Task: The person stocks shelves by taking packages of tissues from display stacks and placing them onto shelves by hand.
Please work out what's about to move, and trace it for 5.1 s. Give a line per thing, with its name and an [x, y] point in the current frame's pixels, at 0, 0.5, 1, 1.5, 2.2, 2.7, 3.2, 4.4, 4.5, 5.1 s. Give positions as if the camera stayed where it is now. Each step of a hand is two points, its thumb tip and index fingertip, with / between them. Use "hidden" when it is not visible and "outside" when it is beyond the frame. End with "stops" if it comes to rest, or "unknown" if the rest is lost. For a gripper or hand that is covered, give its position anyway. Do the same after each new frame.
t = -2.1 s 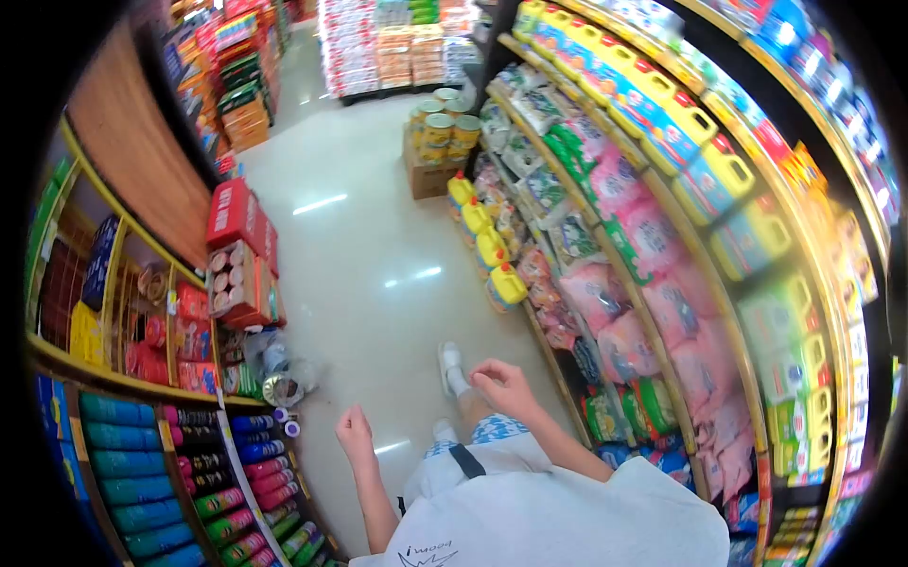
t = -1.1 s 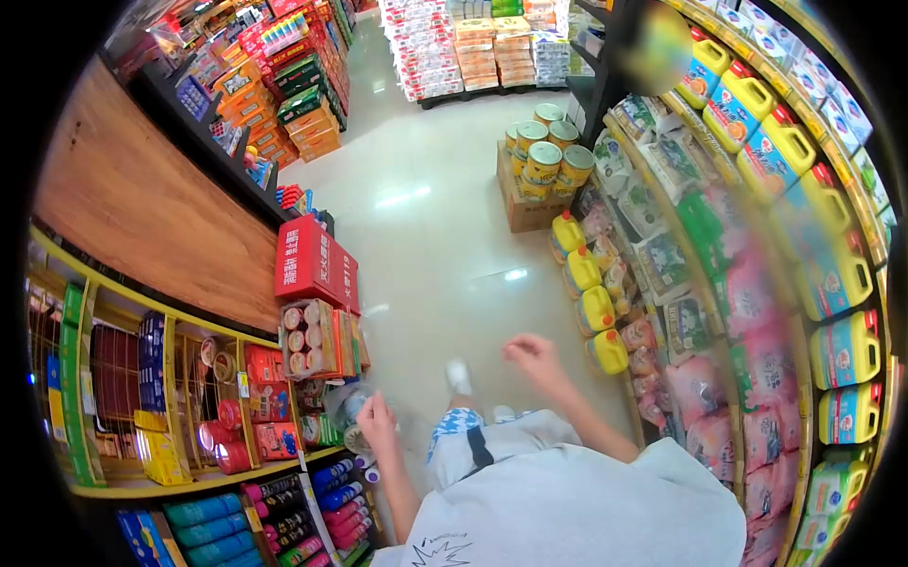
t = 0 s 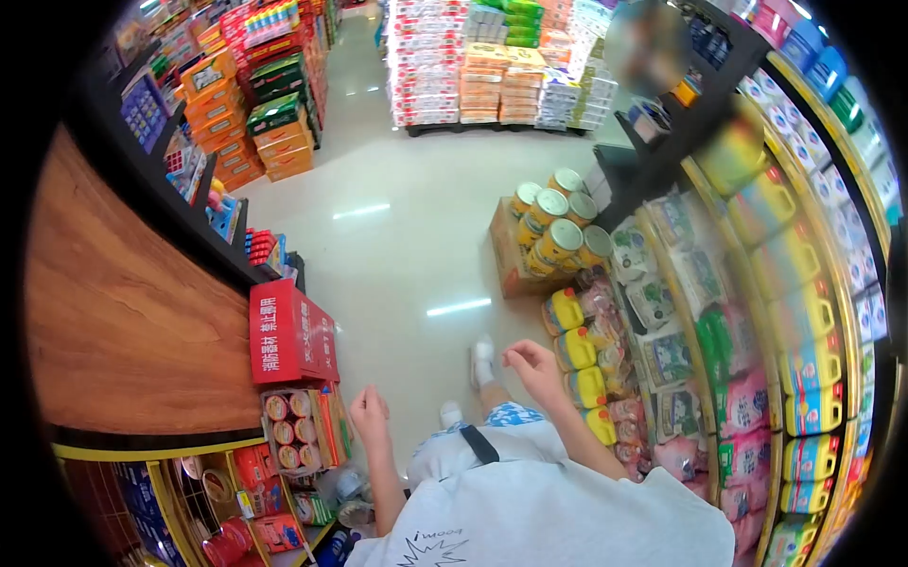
left hand: [370, 385]/[377, 405] [333, 311]/[342, 329] [348, 210]/[355, 224] [308, 148]/[313, 155] [300, 105]/[303, 109] [317, 59]/[319, 63] [314, 53]/[317, 56] [297, 32]/[300, 34] [297, 29]/[300, 31] [279, 30]/[274, 34]
right hand: [510, 356]/[506, 357] [445, 246]/[443, 250] [428, 179]/[425, 184] [375, 114]/[374, 117] [356, 74]/[355, 76] [351, 47]/[349, 49] [350, 40]/[348, 42] [332, 20]/[331, 22] [331, 21]/[330, 22] [293, 23]/[293, 22]

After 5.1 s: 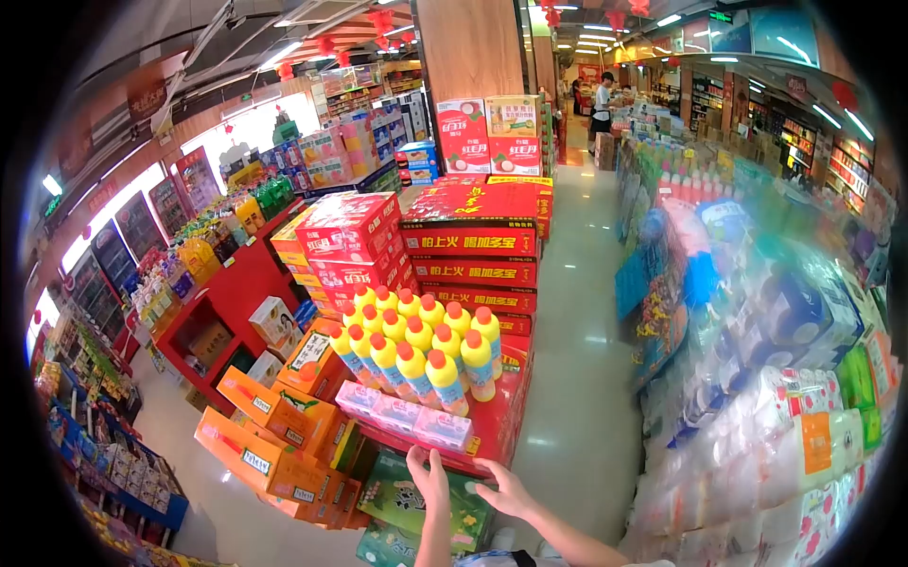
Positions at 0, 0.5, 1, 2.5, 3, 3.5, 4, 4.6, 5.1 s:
right hand: [475, 486]/[478, 460] [451, 461]/[466, 436] [468, 444]/[480, 430] unknown

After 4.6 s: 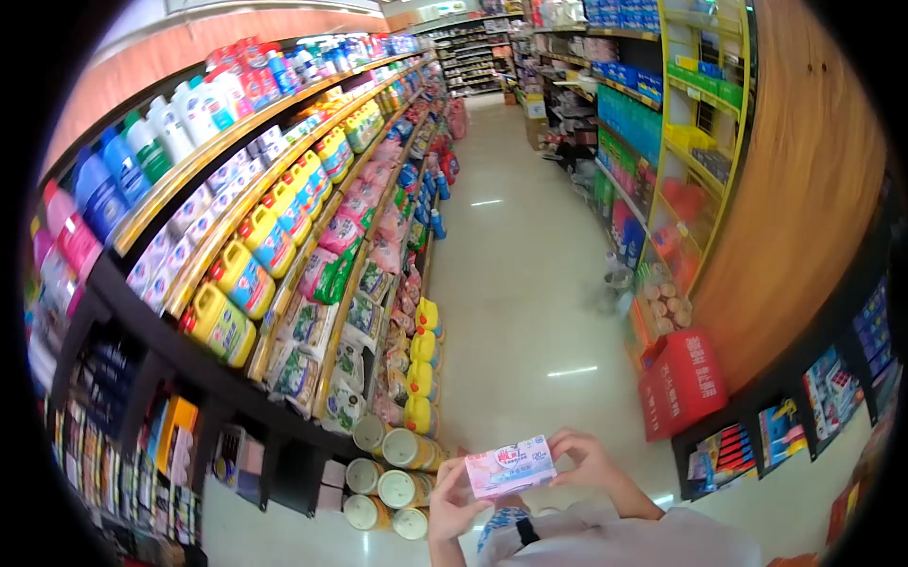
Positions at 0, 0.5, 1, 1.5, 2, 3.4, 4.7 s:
pink tissue pack: [509, 466] [447, 327] [454, 264] [479, 199] [480, 172] [462, 121] [468, 98]
left hand: [496, 503]/[472, 460] [432, 355]/[417, 317] [435, 273]/[430, 252] [466, 208]/[461, 189] [467, 179]/[464, 166] [456, 122]/[452, 116] [462, 102]/[460, 98]
right hand: [549, 485]/[552, 460] [476, 342]/[477, 324] [474, 276]/[478, 263] [493, 201]/[498, 193] [490, 173]/[494, 168] [470, 117]/[473, 115] [473, 98]/[476, 98]

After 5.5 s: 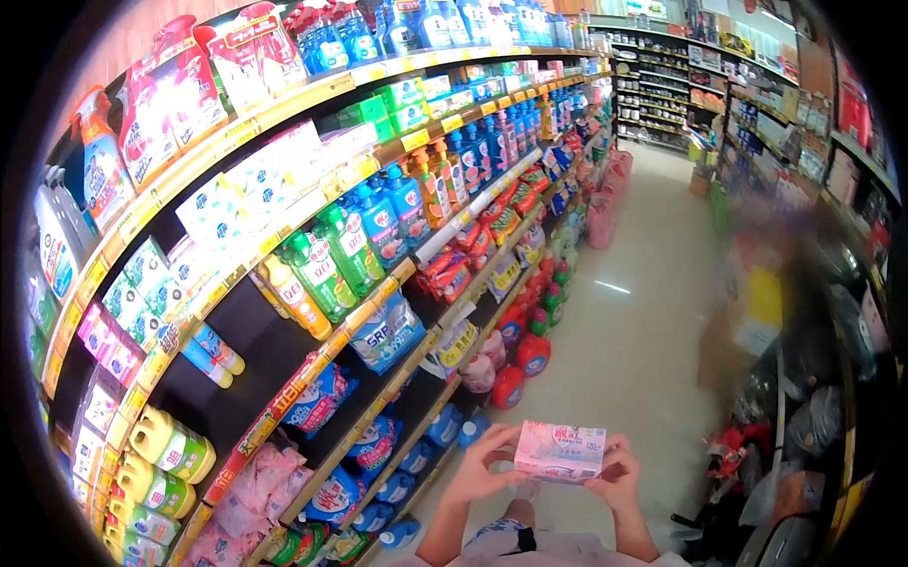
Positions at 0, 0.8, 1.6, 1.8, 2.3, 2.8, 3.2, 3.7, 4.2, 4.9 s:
pink tissue pack: [560, 452] [419, 204] [332, 125] [326, 126] [325, 127] [324, 129] [324, 129] [324, 129] hidden hidden
left hand: [526, 477]/[524, 430] [401, 227]/[372, 198] [331, 126]/[317, 121] [330, 126]/[316, 126] [327, 131]/[320, 133] [512, 401]/[502, 399] [522, 396]/[515, 397] [540, 557]/[532, 555] outside unknown
right hand: [581, 483]/[598, 472] [445, 209]/[447, 190] [372, 106]/[377, 101] [366, 112]/[369, 107] [367, 119]/[366, 123] [487, 299]/[485, 300] [512, 359]/[512, 360] [490, 528]/[486, 528] outside unknown

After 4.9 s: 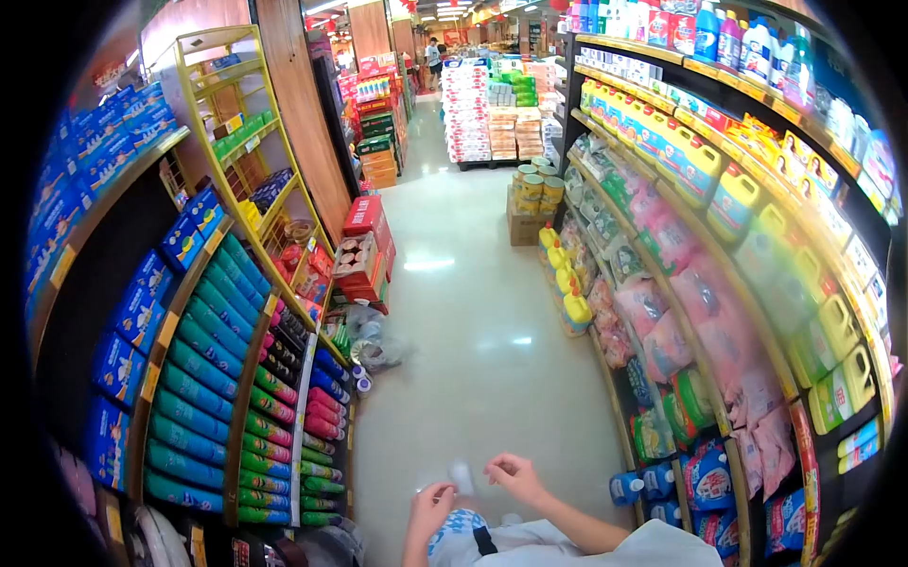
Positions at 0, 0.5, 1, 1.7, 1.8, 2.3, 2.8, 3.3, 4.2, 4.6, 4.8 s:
left hand: [450, 489]/[453, 486] [390, 349]/[396, 349] [379, 304]/[385, 305] [440, 213]/[444, 215] [441, 208]/[445, 210] [439, 167]/[442, 169] [415, 164]/[418, 165] [412, 137]/[415, 138] [434, 114]/[437, 115] [427, 112]/[430, 113] [422, 115]/[424, 116]
right hand: [492, 466]/[489, 468] [420, 346]/[420, 350] [423, 290]/[421, 295] [472, 209]/[470, 212] [476, 208]/[475, 211] [464, 164]/[463, 167] [439, 153]/[438, 155] [437, 128]/[436, 130] [463, 114]/[462, 116] [449, 105]/[448, 107] [439, 111]/[439, 113]

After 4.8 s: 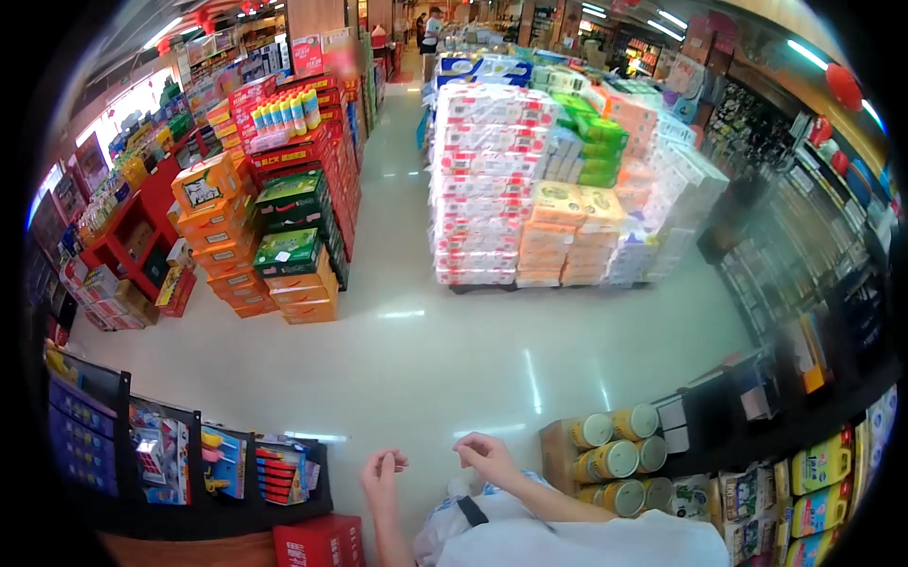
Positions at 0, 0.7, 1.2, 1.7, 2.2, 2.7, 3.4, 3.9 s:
left hand: [388, 454]/[397, 452] [342, 286]/[349, 286] [363, 239]/[368, 242] [344, 175]/[350, 177] [314, 187]/[319, 189] [303, 151]/[306, 153] [272, 138]/[268, 138] [274, 146]/[268, 144]
right hand: [459, 447]/[455, 449] [392, 275]/[390, 279] [413, 236]/[410, 240] [376, 185]/[375, 188] [350, 174]/[350, 177] [346, 139]/[345, 141] [310, 122]/[309, 121] [284, 138]/[289, 127]

